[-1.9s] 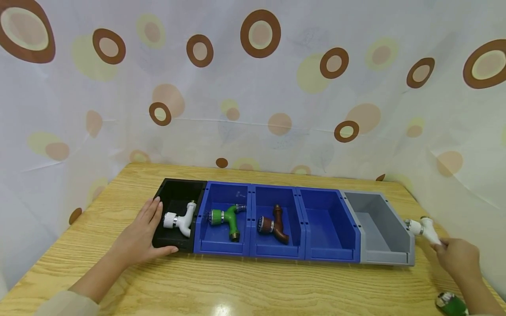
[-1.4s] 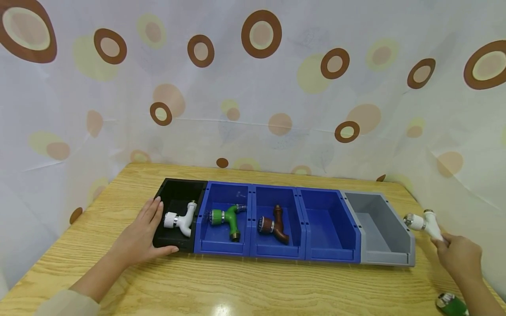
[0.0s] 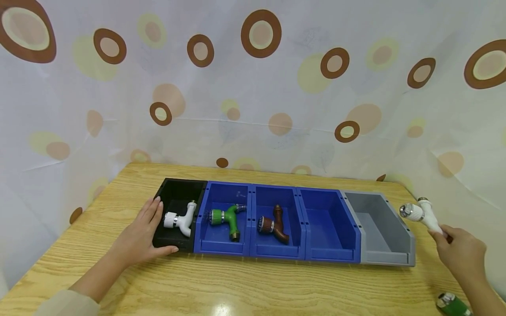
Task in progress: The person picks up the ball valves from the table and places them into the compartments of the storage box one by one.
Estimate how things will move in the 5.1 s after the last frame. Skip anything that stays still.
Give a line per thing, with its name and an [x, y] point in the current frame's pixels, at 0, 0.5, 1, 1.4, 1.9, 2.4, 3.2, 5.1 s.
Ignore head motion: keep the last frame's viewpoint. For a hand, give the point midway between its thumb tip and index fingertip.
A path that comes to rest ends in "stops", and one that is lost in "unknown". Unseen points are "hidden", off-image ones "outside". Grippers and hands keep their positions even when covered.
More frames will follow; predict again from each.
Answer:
white plastic faucet valve: [424, 214] [416, 212] [408, 208] [398, 207] [390, 207] [379, 208] [362, 207] [329, 217]
right hand: [436, 227] [425, 223] [418, 221] [410, 221] [400, 219] [389, 219] [373, 222] [341, 226]

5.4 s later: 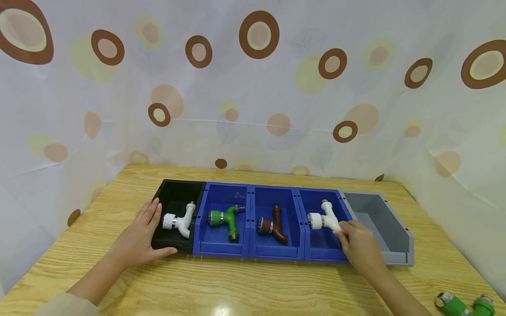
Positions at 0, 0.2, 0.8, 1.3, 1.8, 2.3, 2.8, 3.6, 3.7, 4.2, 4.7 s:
white plastic faucet valve: [327, 219] [327, 221] [325, 226] [324, 227] stops
right hand: [338, 229] [337, 230] [336, 233] [335, 234] [335, 237] [335, 237] [334, 235] [332, 227] [333, 223] [342, 215] [362, 221]

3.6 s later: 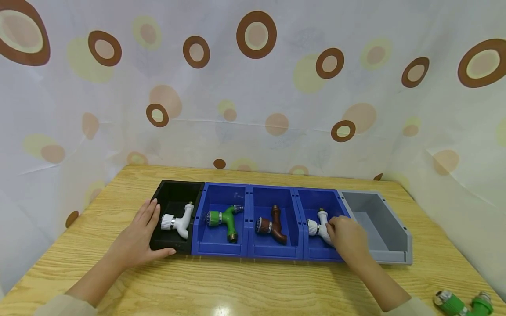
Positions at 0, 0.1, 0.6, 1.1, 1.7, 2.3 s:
right hand: [331, 226] [331, 222] [340, 215] [360, 220] [374, 228] [390, 233]

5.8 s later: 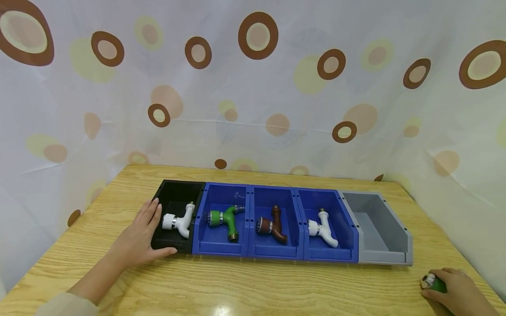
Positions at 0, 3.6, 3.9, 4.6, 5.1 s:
green faucet valve with metal ends: [444, 287] hidden [448, 243] [421, 233] [403, 228]

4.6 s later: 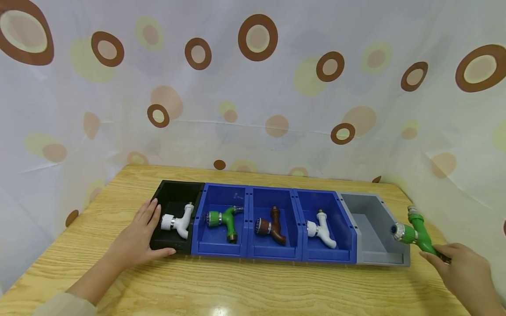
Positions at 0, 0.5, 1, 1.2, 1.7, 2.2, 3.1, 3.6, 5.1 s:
green faucet valve with metal ends: [418, 234] [401, 229] [391, 226] [387, 225] [379, 224] [376, 225] [370, 229] stops
right hand: [423, 247] [410, 243] [400, 238] [397, 239] [389, 236] [385, 235] [379, 240] stops

